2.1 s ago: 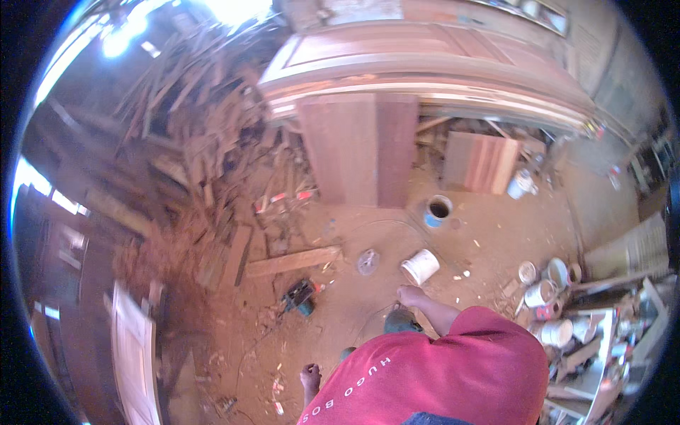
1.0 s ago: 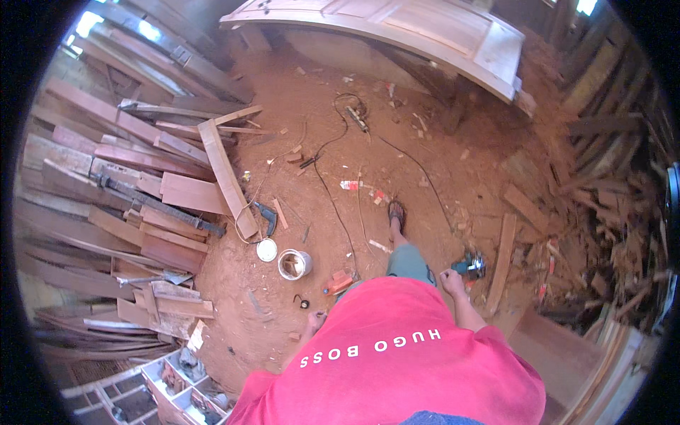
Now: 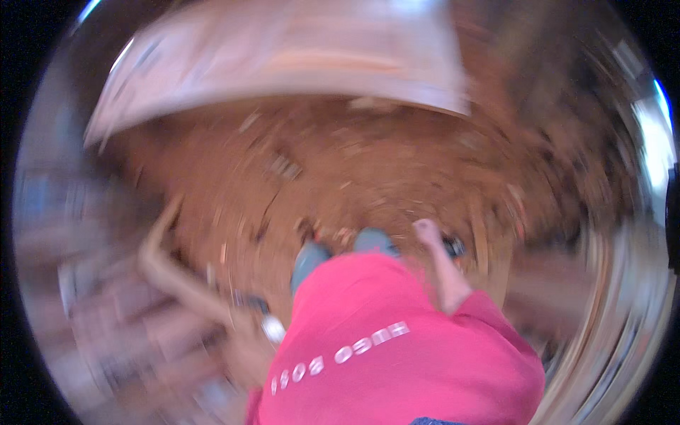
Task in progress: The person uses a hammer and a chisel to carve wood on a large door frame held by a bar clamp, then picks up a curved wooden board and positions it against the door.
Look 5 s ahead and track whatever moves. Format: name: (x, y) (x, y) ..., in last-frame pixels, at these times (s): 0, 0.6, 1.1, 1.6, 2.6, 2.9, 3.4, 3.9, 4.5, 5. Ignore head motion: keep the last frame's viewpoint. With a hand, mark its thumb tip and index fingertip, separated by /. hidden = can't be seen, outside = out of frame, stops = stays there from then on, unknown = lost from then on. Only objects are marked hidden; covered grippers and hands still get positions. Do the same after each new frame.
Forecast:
left hand: (304, 288)/(304, 287) (338, 173)/(334, 170) (442, 293)/(442, 286) (439, 283)/(438, 277) (462, 370)/(463, 366) (453, 395)/(454, 392) outside outside outside outside
right hand: (417, 224)/(418, 225) (362, 332)/(360, 332) (357, 358)/(353, 356) (349, 359)/(344, 356) (377, 397)/(375, 394) outside outside outside outside outside

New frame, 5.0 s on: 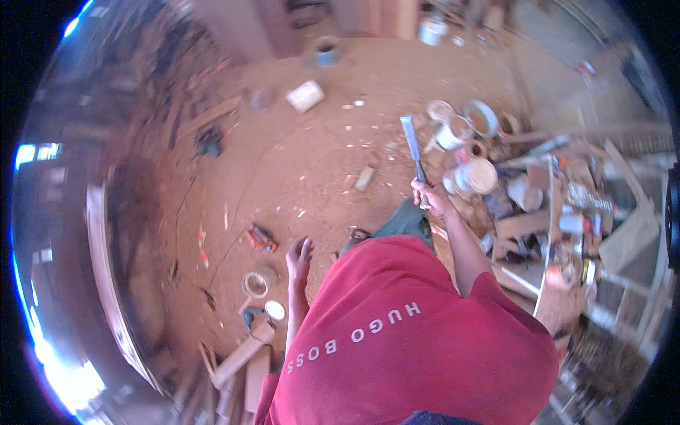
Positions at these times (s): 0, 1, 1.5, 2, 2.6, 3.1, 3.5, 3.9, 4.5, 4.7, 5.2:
wide chisel with pale handle end: (416, 159) (158, 225) (131, 216) (122, 286) (161, 310) (156, 356) (156, 382) (146, 378) (135, 372) stops
left hand: (308, 241)/(308, 239) (147, 246)/(151, 243) (129, 241)/(125, 241) (119, 269)/(112, 268) (157, 307)/(163, 311) (167, 336)/(171, 337) (153, 378)/(156, 380) (144, 376)/(145, 379) (131, 366)/(131, 367) stops
right hand: (417, 184)/(416, 186) (167, 216)/(174, 216) (134, 215)/(137, 211) (119, 266)/(119, 268) (106, 301)/(107, 303) (119, 336)/(120, 337) (124, 347)/(125, 347) (133, 350)/(130, 347) (127, 353)/(127, 352) (126, 356)/(126, 356) (123, 357)/(124, 356)

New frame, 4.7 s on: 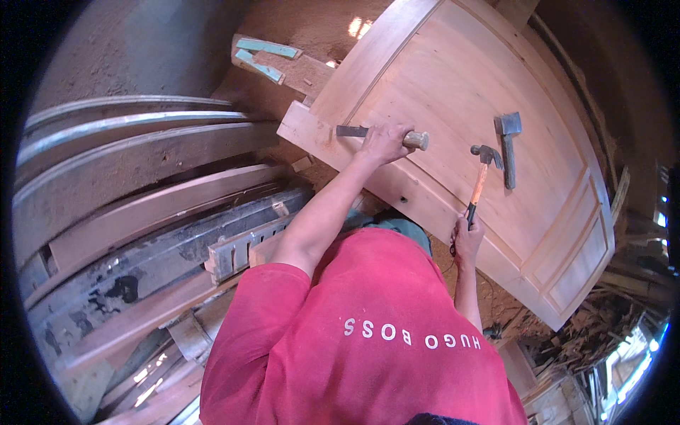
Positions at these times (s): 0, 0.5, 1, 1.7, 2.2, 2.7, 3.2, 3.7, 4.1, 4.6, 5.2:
wide chisel with pale handle end: (381, 135) (374, 129) (375, 129) (371, 130) (375, 128) (355, 130) (369, 125) (364, 121) (359, 121) (345, 119) (444, 59)
claw hammer with orange and black handle: (479, 186) (492, 178) (459, 171) (453, 171) (462, 174) (453, 170) (492, 171) (432, 161) (440, 152) (427, 153) (517, 141)
left hand: (412, 146)/(410, 136) (404, 140)/(401, 127) (404, 137)/(400, 126) (401, 138)/(396, 126) (403, 140)/(396, 127) (387, 134)/(384, 123) (395, 131)/(394, 122) (393, 126)/(389, 118) (388, 124)/(384, 115) (380, 120)/(377, 111) (458, 93)/(460, 89)
right hand: (461, 213)/(460, 216) (470, 192)/(467, 195) (449, 186)/(448, 195) (442, 183)/(442, 192) (446, 184)/(444, 192) (440, 185)/(441, 190) (475, 181)/(475, 188) (427, 175)/(430, 179) (431, 169)/(432, 177) (422, 170)/(423, 174) (495, 152)/(493, 157)

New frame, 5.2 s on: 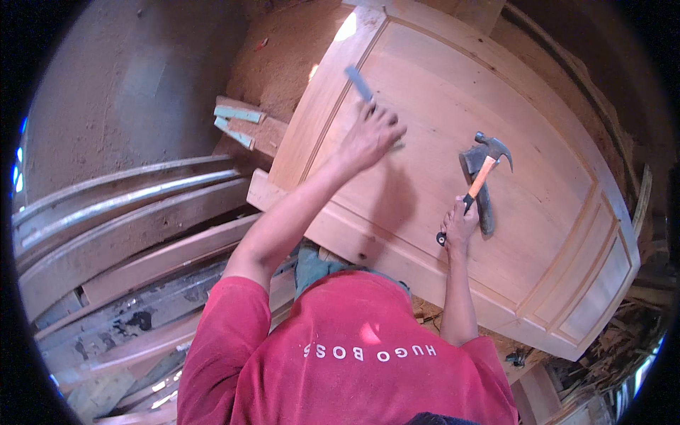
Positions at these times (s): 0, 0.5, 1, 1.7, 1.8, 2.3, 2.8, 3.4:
wide chisel with pale handle end: (373, 106) (407, 37) (410, 31) (405, 26) (399, 27) (400, 21) (402, 22) (386, 15)
claw hammer with orange and black handle: (478, 183) (470, 161) (467, 147) (420, 91) (434, 98) (444, 107) (417, 81) (411, 75)
left hand: (396, 141)/(397, 136) (423, 62)/(428, 49) (427, 49)/(436, 42) (420, 51)/(426, 42) (415, 49)/(421, 39) (413, 42)/(422, 33) (417, 40)/(425, 31) (402, 36)/(411, 24)
right hand: (458, 197)/(458, 203) (450, 175)/(450, 181) (440, 131)/(429, 135) (406, 104)/(405, 117) (414, 104)/(410, 112) (418, 104)/(413, 109) (403, 93)/(403, 101) (398, 90)/(398, 102)

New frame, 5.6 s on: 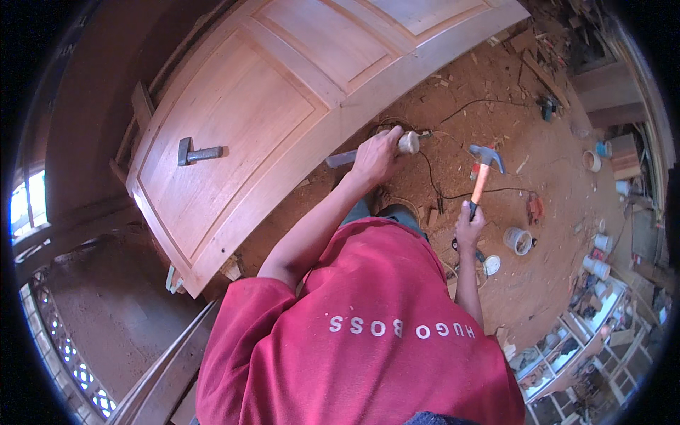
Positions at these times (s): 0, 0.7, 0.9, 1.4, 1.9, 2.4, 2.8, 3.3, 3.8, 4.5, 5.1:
wide chisel with pale handle end: (373, 151) (371, 81) (371, 80) (363, 80) (365, 81) (366, 81) (401, 83) (455, 51) (442, 47) (424, 54) (392, 35)
claw hammer with orange and black handle: (478, 189) (480, 129) (477, 109) (471, 29) (457, 18) (443, 37) (489, 37) (536, 59) (534, 52) (510, 34) (493, 32)
left hand: (403, 157)/(399, 138) (396, 68)/(387, 57) (395, 67)/(383, 58) (386, 65)/(375, 60) (388, 67)/(376, 62) (388, 69)/(377, 64) (426, 81)/(420, 67) (477, 54)/(476, 47) (466, 45)/(461, 35) (447, 52)/(443, 40) (413, 37)/(413, 32)
right hand: (464, 202)/(464, 213) (477, 147)/(480, 161) (474, 123)/(480, 137) (472, 39)/(468, 46) (457, 28)/(457, 36) (442, 50)/(444, 59) (489, 49)/(489, 55) (535, 68)/(535, 75) (535, 62)/(534, 69) (509, 41)/(510, 48) (492, 42)/(497, 50)

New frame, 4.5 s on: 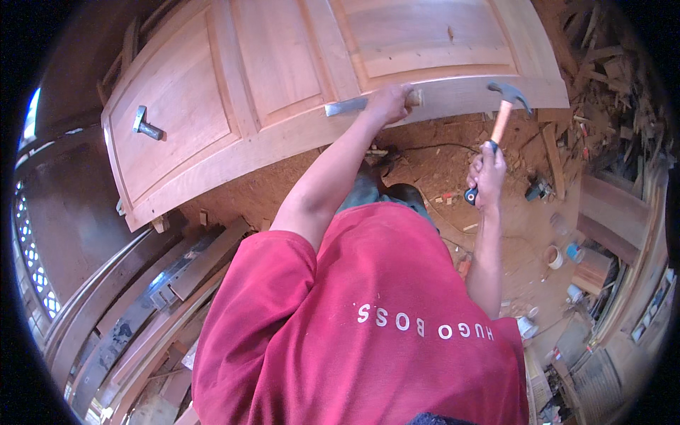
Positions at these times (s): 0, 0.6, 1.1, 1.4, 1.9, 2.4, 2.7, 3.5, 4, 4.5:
wide chisel with pale handle end: (374, 103) (327, 79) outside outside outside outside outside outside outside outside
claw hammer with orange and black handle: (496, 134) (473, 120) (417, 44) (389, 23) outside outside outside outside outside outside
left hand: (406, 111)/(410, 93) (352, 88)/(357, 80) outside outside outside outside outside outside outside outside
right hand: (486, 144)/(481, 151) (460, 132)/(460, 146) (399, 59)/(401, 72) (371, 34)/(375, 47) outside/(362, 1) outside outside (332, 7)/(334, 16) (277, 3)/(280, 10) (280, 3)/(284, 10)

